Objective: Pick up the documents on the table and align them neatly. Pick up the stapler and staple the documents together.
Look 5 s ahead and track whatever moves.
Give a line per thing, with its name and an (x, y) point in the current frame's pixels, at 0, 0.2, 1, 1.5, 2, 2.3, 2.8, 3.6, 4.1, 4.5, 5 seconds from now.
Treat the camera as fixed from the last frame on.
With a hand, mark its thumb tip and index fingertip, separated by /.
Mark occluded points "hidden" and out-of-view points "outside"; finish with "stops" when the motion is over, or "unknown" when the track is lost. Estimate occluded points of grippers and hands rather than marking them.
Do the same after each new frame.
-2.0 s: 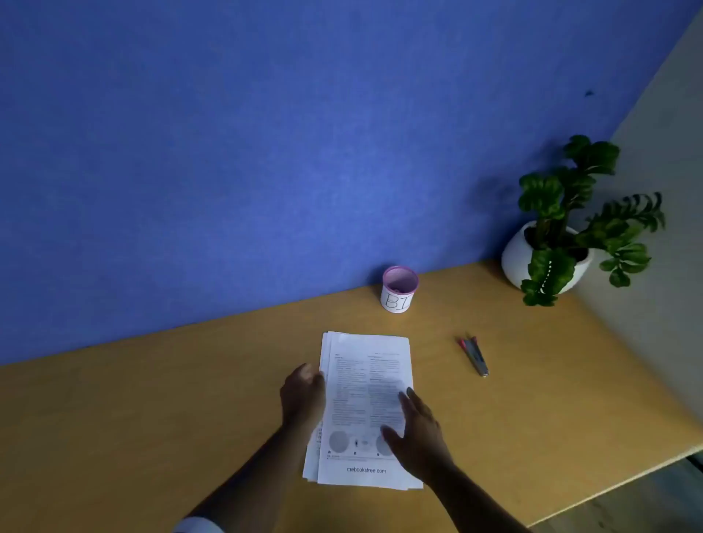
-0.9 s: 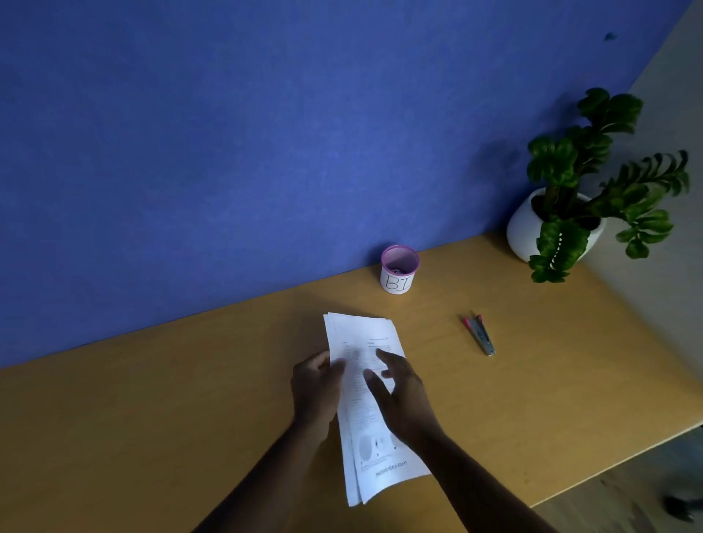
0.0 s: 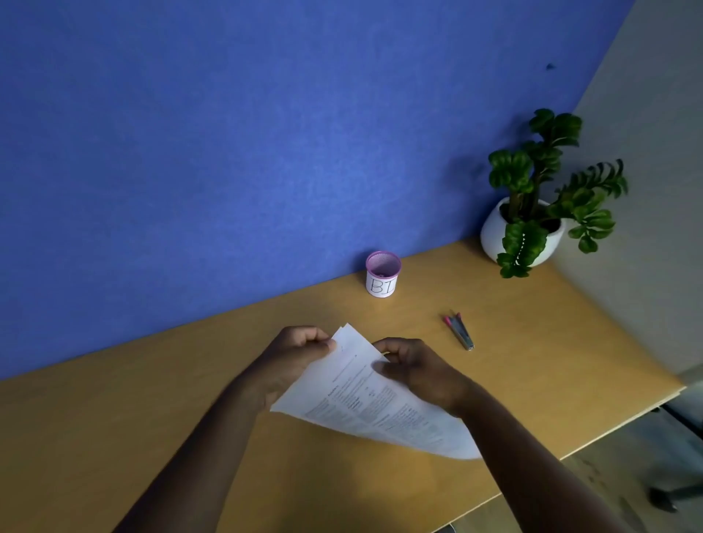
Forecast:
stack of printed paper sheets: (362, 401) (365, 409) (393, 400) (391, 395) (379, 405) (386, 417) (375, 356) (365, 347) (362, 333) (361, 332) (356, 326)
small metal stapler with red ends: (459, 331) (459, 331) (455, 322) (447, 289) (389, 375) (398, 385) (404, 392) (404, 372) (397, 378) (394, 374) (392, 372)
left hand: (334, 340)/(335, 353) (341, 350)/(346, 364) (337, 345)/(345, 356) (336, 343)/(346, 354) (357, 351)/(368, 351) (365, 365)/(378, 362) (360, 367)/(370, 383) (372, 371)/(385, 389) (360, 354)/(377, 375) (357, 353)/(374, 388) (358, 347)/(373, 382)
right hand: (375, 362)/(365, 362) (379, 362)/(367, 362) (453, 324)/(459, 320) (436, 302)/(454, 284) (388, 390)/(395, 373) (399, 401)/(393, 370) (391, 389)/(390, 387) (391, 369)/(388, 367) (382, 377)/(378, 353) (379, 368)/(380, 360) (380, 368)/(379, 355)

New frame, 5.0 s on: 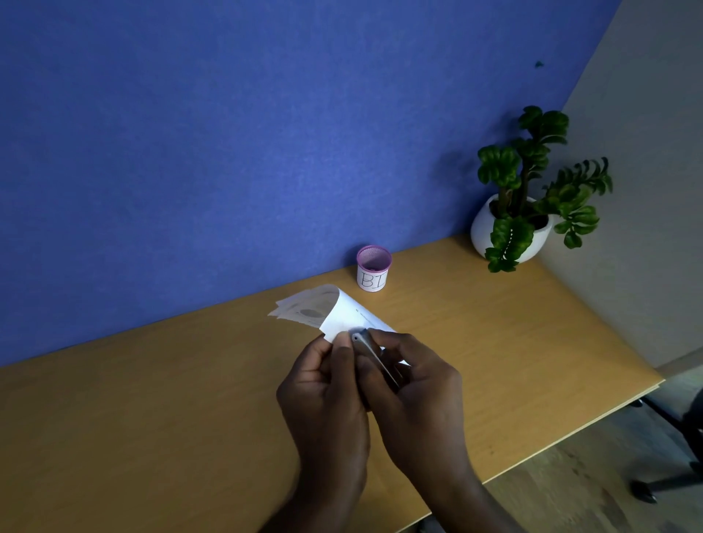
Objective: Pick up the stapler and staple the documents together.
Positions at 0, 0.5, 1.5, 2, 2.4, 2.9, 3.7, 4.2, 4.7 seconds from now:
stack of printed paper sheets: (341, 312) (351, 313) (348, 308) (346, 306) (371, 397) (357, 404) (359, 396) (353, 320) (355, 316)
small metal stapler with red ends: (376, 357) (378, 355) (386, 347) (382, 341) (385, 346) (413, 323) (377, 368) (382, 365) (392, 355)
left hand: (343, 334)/(357, 368) (343, 337)/(362, 369) (351, 334)/(375, 335) (347, 327)/(356, 329) (343, 332)/(335, 375) (341, 339)/(327, 376) (339, 334)/(355, 355) (347, 341)/(374, 348) (349, 342)/(377, 346)
right hand: (364, 354)/(363, 341) (367, 350)/(365, 339) (370, 348)/(378, 327) (374, 349)/(371, 317) (375, 350)/(370, 318) (406, 330)/(401, 300) (370, 365)/(377, 343) (367, 357)/(365, 352) (386, 351)/(382, 337)

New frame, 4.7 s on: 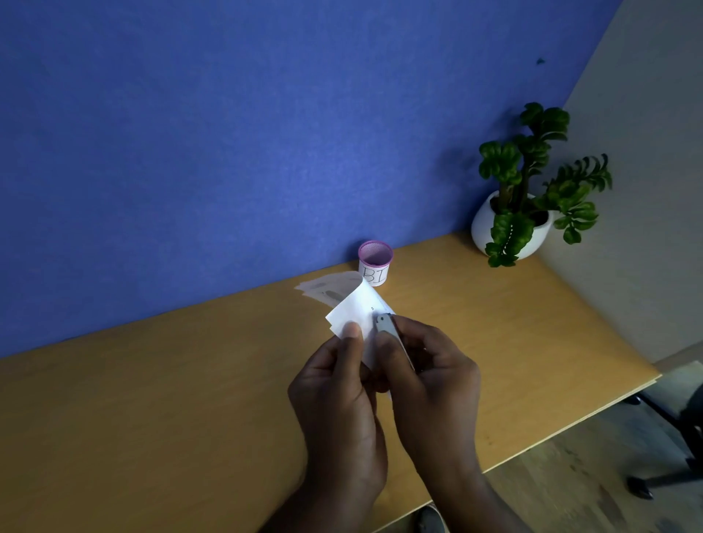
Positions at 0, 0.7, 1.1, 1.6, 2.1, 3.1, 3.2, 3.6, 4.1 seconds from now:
stack of printed paper sheets: (357, 304) (355, 301) (357, 299) (354, 300) (354, 294) (380, 300) (382, 300) (363, 299) (357, 303)
left hand: (351, 329)/(379, 333) (354, 325)/(382, 332) (359, 322)/(386, 324) (356, 316)/(375, 349) (357, 325)/(372, 351) (363, 320)/(392, 333) (362, 321)/(391, 330) (353, 323)/(382, 334) (362, 328)/(386, 339)
right hand: (387, 337)/(384, 324) (375, 342)/(382, 322) (386, 335)/(390, 329) (373, 344)/(387, 327) (378, 339)/(384, 324) (387, 337)/(389, 336) (387, 338)/(388, 337) (390, 342)/(385, 346) (383, 337)/(379, 341)

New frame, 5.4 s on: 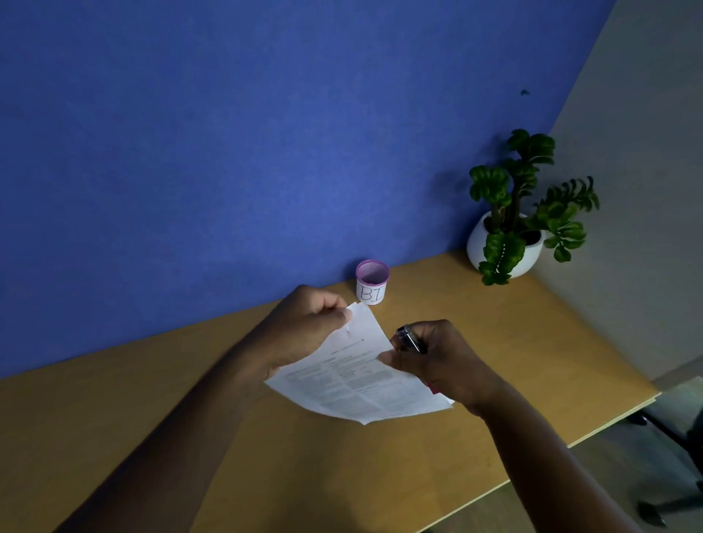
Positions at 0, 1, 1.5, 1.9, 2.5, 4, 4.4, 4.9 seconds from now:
stack of printed paper sheets: (354, 376) (381, 344) (372, 385) (378, 376) (363, 323) (355, 322) (360, 319) (363, 322)
small metal stapler with red ends: (412, 342) (367, 378) (371, 373) (386, 361) (371, 359) stops
left hand: (346, 310)/(342, 330) (348, 350)/(352, 361) (345, 353)/(354, 355) (359, 341)/(368, 350) (349, 341)/(363, 357) (339, 343)/(351, 332) (341, 345)/(359, 336) (344, 345)/(357, 333)
right hand: (383, 353)/(395, 363) (345, 379)/(373, 401) (365, 373)/(358, 376) (380, 362)/(381, 357) (358, 356)/(361, 356) (357, 356)/(359, 351) (355, 350)/(360, 359) (359, 354)/(361, 350)

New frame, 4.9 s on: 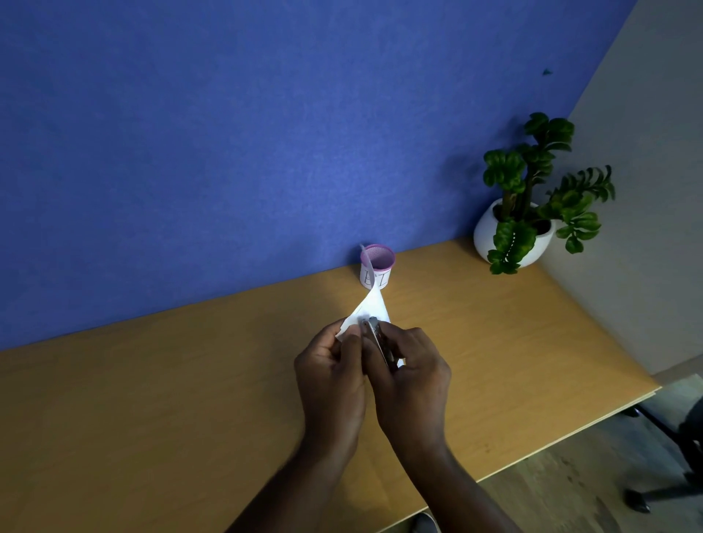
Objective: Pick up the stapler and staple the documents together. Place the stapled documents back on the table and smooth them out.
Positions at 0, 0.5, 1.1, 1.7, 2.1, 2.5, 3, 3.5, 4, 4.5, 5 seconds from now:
stack of printed paper sheets: (371, 307) (366, 307) (366, 307) (367, 298) (362, 303) (369, 299) (368, 307) (379, 358) (383, 406) (369, 412) (370, 412)
small metal stapler with red ends: (381, 342) (378, 346) (381, 348) (386, 336) (380, 345) (382, 346) (392, 340) (423, 335) (457, 331) (436, 327) (423, 330)
left hand: (351, 329)/(365, 318) (348, 329)/(359, 324) (353, 330)/(368, 330) (354, 325)/(372, 328) (349, 327)/(369, 318) (353, 328)/(371, 343) (353, 327)/(371, 319) (355, 332)/(370, 333) (321, 343)/(326, 346) (311, 344)/(314, 347) (308, 358)/(292, 332)
right hand: (367, 339)/(369, 335) (363, 342)/(367, 338) (365, 342)/(369, 339) (372, 336)/(378, 330) (363, 341)/(367, 328) (368, 342)/(374, 337) (381, 336)/(384, 328) (420, 327)/(418, 329) (464, 325)/(449, 315) (438, 334)/(438, 341) (427, 340)/(429, 340)

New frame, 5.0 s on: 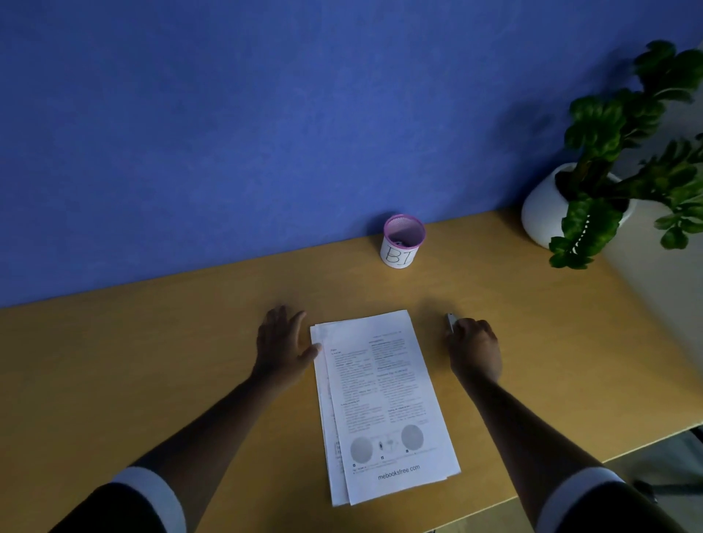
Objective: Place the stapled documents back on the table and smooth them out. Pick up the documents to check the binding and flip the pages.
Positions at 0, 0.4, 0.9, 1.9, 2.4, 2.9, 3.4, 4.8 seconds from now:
stack of printed paper sheets: (380, 404) (380, 404) (380, 404) (380, 404) (380, 404) (380, 404) (380, 404) (372, 387)
left hand: (315, 344)/(299, 312) (335, 370)/(308, 314) (335, 374)/(322, 319) (336, 376)/(316, 318) (325, 362)/(295, 315) (317, 366)/(297, 314) (311, 363)/(300, 314) (329, 356)/(336, 365)
right hand: (455, 335)/(457, 334) (440, 333)/(454, 324) (321, 333)/(325, 330) (344, 314)/(343, 314) (417, 224)/(422, 226) (418, 221)/(425, 225) (394, 299)/(401, 282) (412, 373)/(441, 345)

